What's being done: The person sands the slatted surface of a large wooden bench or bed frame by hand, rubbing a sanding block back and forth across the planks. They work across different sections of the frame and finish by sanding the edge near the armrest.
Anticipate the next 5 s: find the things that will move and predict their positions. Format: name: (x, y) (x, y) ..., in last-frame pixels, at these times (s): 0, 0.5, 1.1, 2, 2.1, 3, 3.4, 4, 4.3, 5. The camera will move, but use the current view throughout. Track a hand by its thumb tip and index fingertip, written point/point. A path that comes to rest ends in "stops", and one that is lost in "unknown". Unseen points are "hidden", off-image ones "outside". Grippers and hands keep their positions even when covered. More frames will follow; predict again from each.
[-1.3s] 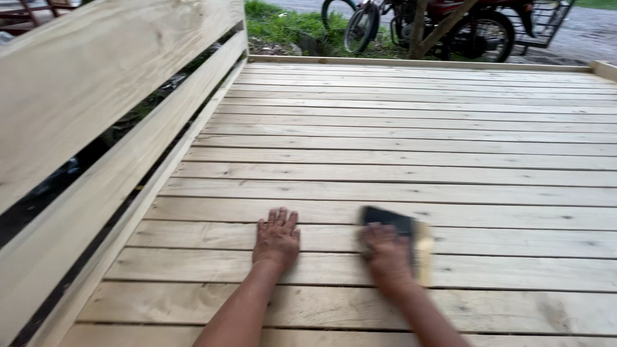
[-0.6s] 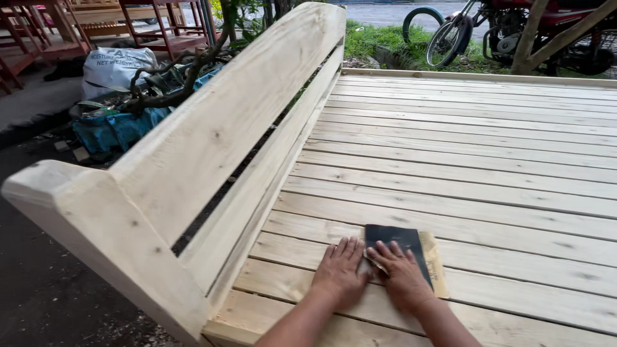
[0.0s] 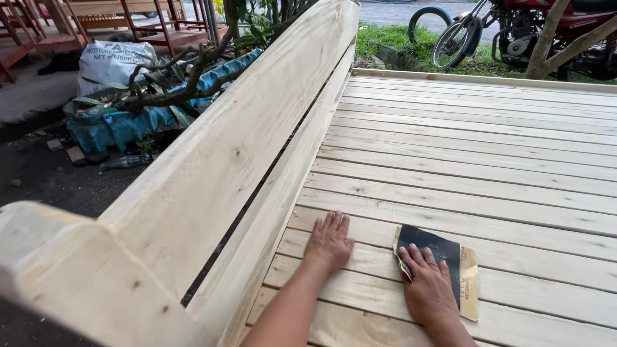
black and tan folded sandpaper: (436, 264) (424, 268) (359, 289) (311, 249) (328, 277) (302, 285) (293, 295) (288, 306) (339, 326) (290, 307)
left hand: (354, 237)/(345, 211) (316, 271)/(283, 251) (305, 315)/(282, 284) (293, 312)/(289, 306) (291, 310)/(286, 302) (249, 309)/(235, 289) (246, 302)/(249, 287) (237, 307)/(247, 289) (239, 305)/(249, 290) (240, 301)/(250, 287)
right hand: (405, 272)/(403, 250) (398, 296)/(384, 260) (332, 324)/(312, 294) (284, 267)/(275, 249) (296, 300)/(287, 275) (273, 320)/(256, 291) (275, 335)/(251, 317) outside outside outside

